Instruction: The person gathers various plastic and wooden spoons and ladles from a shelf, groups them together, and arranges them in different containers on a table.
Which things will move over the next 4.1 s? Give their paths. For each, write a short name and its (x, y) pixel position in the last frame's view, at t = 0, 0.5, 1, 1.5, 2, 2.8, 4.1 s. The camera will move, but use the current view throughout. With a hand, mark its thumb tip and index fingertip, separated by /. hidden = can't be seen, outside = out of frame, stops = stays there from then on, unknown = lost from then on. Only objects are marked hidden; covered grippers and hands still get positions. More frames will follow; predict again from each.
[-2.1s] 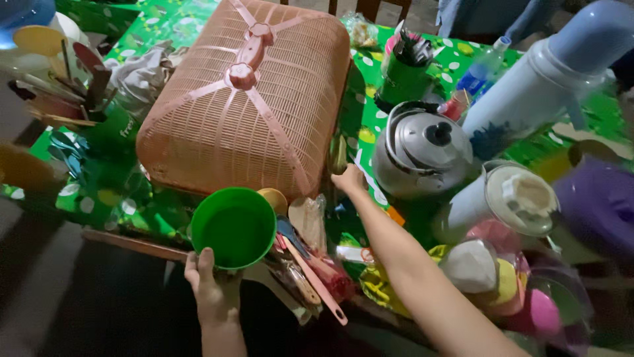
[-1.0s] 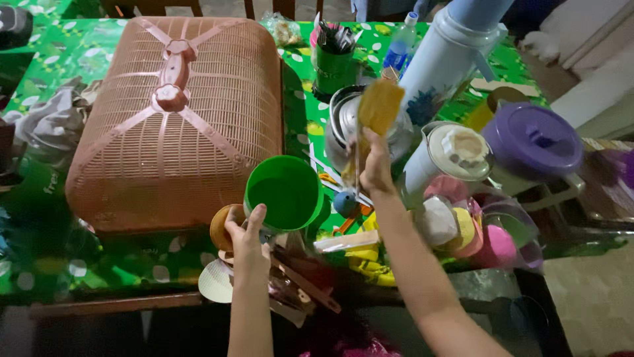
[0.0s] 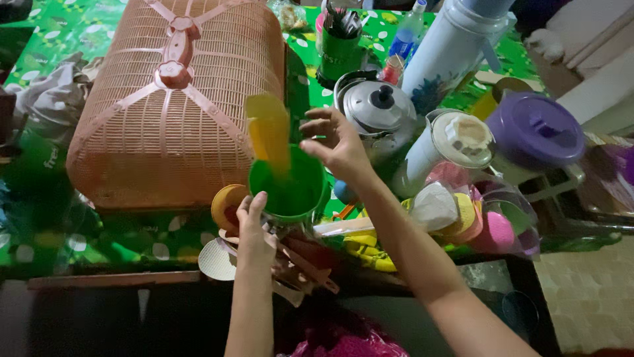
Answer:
green plastic cup: (287, 184) (240, 191) (250, 184) (266, 180) (223, 194) (165, 229) (161, 225)
yellow plastic spatula and paddle bunch: (269, 136) (215, 147) (229, 142) (248, 138) (192, 144) (115, 207) (119, 219)
green plastic rice paddle: hidden (307, 182) (321, 130) (298, 134) (178, 180) (123, 240) (128, 252)
small blue and red spoons: (262, 224) (262, 224) (262, 224) (262, 224) (262, 224) (262, 224) (241, 217)
left hand: (263, 197)/(248, 196) (214, 209)/(207, 201) (225, 200)/(219, 195) (240, 195)/(229, 195) (198, 213)/(190, 205) (143, 248)/(142, 241) (257, 252)/(244, 236)
right hand: (305, 144)/(309, 116) (316, 180)/(317, 169) (334, 121)/(334, 116) (326, 112)/(333, 107) (330, 162)/(328, 157) (311, 203)/(310, 199) (253, 234)/(255, 222)

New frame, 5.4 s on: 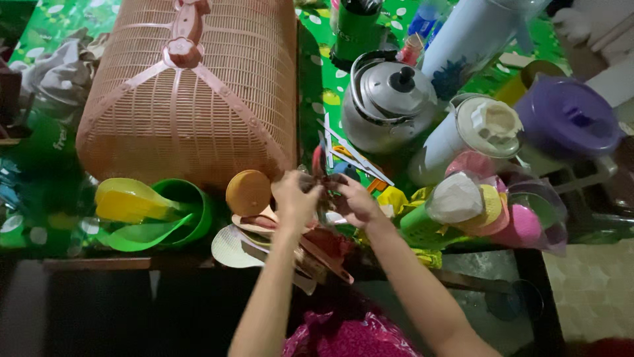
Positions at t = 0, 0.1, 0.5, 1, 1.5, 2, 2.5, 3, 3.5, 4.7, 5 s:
small blue and red spoons: (320, 164) (326, 160) (341, 168) (342, 162) stops
orange ladle with pink handle: (263, 208) (263, 208) (263, 208) (271, 207) (237, 227) (226, 257) (248, 250) (271, 239) (289, 234) (317, 209) (346, 188)
left hand: (321, 185)/(309, 174) (337, 192)/(328, 177) (234, 188)/(213, 172) (237, 187)/(231, 180) (192, 219)/(185, 210) (186, 241)/(174, 231) (209, 227)/(201, 217) (230, 216)/(226, 207) (246, 211)/(246, 203) (258, 201)/(255, 194) (264, 202)/(261, 194)
right hand: (331, 185)/(325, 180) (336, 181)/(331, 176) (348, 184)/(360, 164) (292, 237)/(295, 224) (272, 244)/(272, 231) (268, 265)/(265, 255) (281, 264)/(278, 256) (298, 253)/(293, 248) (317, 242)/(308, 239) (335, 215)/(330, 214) (348, 201)/(349, 197)

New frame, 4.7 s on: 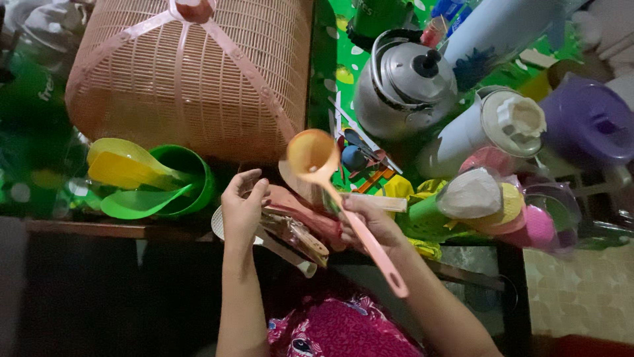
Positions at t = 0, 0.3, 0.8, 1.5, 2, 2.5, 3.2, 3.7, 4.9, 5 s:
orange ladle with pink handle: (332, 193) (357, 173) (357, 176) (308, 101) (100, 175) (30, 192) stops
wooden spoon in red netting: (302, 211) (302, 211) (302, 211) (302, 211) (302, 211) (302, 211) (270, 170) (143, 150) (142, 166) (142, 166)
white rice paddle: (263, 240) (263, 240) (263, 240) (263, 240) (263, 240) (263, 240) (263, 240) (246, 234) (245, 228) (235, 228)
wooden paddle in white packaging: (291, 234) (291, 234) (291, 234) (291, 234) (291, 234) (291, 234) (291, 234) (291, 234) (279, 217) (278, 211)
left hand: (263, 179)/(260, 171) (269, 180)/(266, 172) (267, 182)/(264, 174) (205, 196)/(198, 184) (162, 204)/(142, 190) (193, 199)/(163, 182) (201, 207)/(188, 190) (222, 225)/(217, 227) (237, 226)/(226, 219) (228, 225)/(216, 219)
right hand: (344, 200)/(339, 199) (355, 187)/(355, 182) (351, 193)/(359, 184) (307, 130)/(318, 112) (164, 172)/(169, 162) (267, 201)/(282, 186) (282, 168)/(279, 154) (173, 158)/(171, 137) (275, 203)/(275, 189) (278, 198)/(277, 183)

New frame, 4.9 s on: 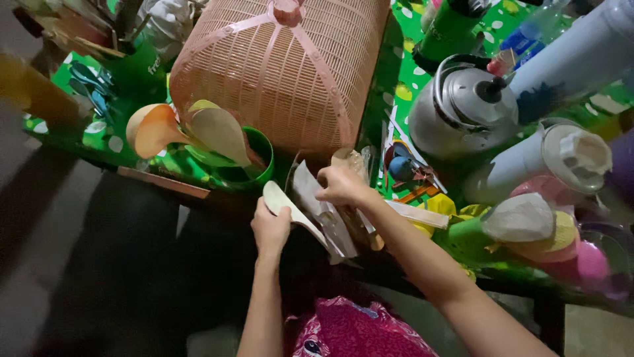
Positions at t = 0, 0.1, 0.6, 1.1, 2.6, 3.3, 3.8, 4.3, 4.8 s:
white rice paddle: (290, 210) (283, 207) (190, 162) (228, 166) (197, 138) (207, 165) stops
wooden paddle in white packaging: (321, 208) (321, 202) (339, 152) (281, 103) (232, 130) (241, 133) stops
wrapped wooden spoon with yellow spatula: (353, 169) (353, 169) (353, 169) (353, 169) (353, 169) (359, 187) (365, 185) (354, 186) (368, 133)
amber plastic scoop: hidden hidden hidden hidden hidden hidden (330, 195) (327, 191) (287, 169)
left hand: (284, 207)/(274, 199) (277, 203)/(267, 197) (194, 172)/(174, 153) (228, 173)/(219, 155) (202, 141)/(196, 149) (327, 198)/(319, 200) (343, 202)/(325, 197) (339, 198)/(318, 192) (298, 191)/(287, 174)
right hand: (320, 195)/(321, 183) (324, 190)/(325, 177) (353, 141)/(351, 136) (287, 125)/(295, 118) (246, 136)/(246, 119) (356, 194)/(371, 180) (358, 197)/(383, 161) (350, 200)/(354, 178) (348, 158)/(355, 138)

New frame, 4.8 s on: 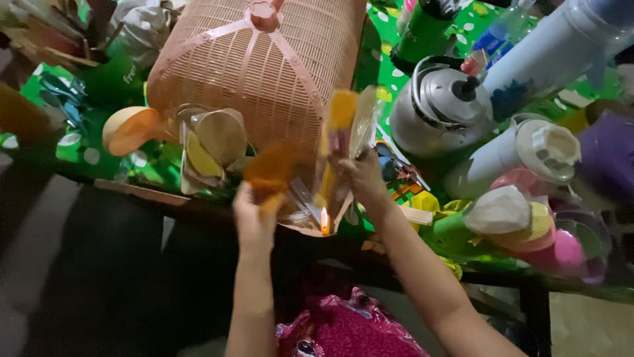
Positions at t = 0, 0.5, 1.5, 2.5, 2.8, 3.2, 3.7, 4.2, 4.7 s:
wrapped wooden spoon with yellow spatula: (349, 134) (234, 130) (215, 145) stops
amber plastic scoop: (269, 174) (205, 163) (196, 162) (196, 162) (196, 162) (196, 162) (196, 162) (196, 162) hidden
small white rectangular case: (305, 201) (305, 201) (305, 201) (307, 172) (305, 170) (273, 134) (242, 139) (243, 151) (236, 164)
left hand: (282, 194)/(270, 179) (230, 178)/(213, 170) (237, 189)/(218, 190) (296, 172)/(287, 159) (285, 170)/(277, 158) (235, 192)/(221, 189) (237, 187)/(229, 181) (232, 186)/(206, 179) (220, 195)/(207, 183)
right hand: (330, 160)/(337, 140) (228, 157)/(225, 138) (284, 168)/(285, 155) (314, 193)/(316, 182) (314, 183)/(316, 169) (284, 136)/(285, 119) (245, 149)/(239, 141) (251, 160)/(253, 155) (250, 193)/(237, 173)

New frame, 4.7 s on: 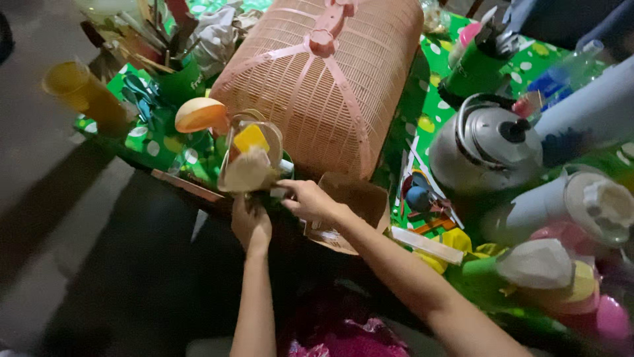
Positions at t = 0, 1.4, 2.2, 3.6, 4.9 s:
green plastic cup: (269, 183) (372, 236) stops
yellow plastic tumbler: (86, 96) (125, 90) (95, 57) (76, 44) (76, 44)
green holder full of utensils: (180, 84) (244, 127) (171, 129) (68, 77) (94, 81)
dark red serving spoon: hidden (276, 48) (276, 48) (283, 70) hidden
left hand: (257, 200)/(247, 187) (156, 123)/(123, 115) (98, 65)/(92, 53) (86, 59)/(77, 36) (153, 97)/(159, 87)
right hand: (284, 202)/(275, 182) (261, 101)/(267, 104) (188, 140)/(189, 143) (148, 13)/outside (156, 82)/(170, 64)

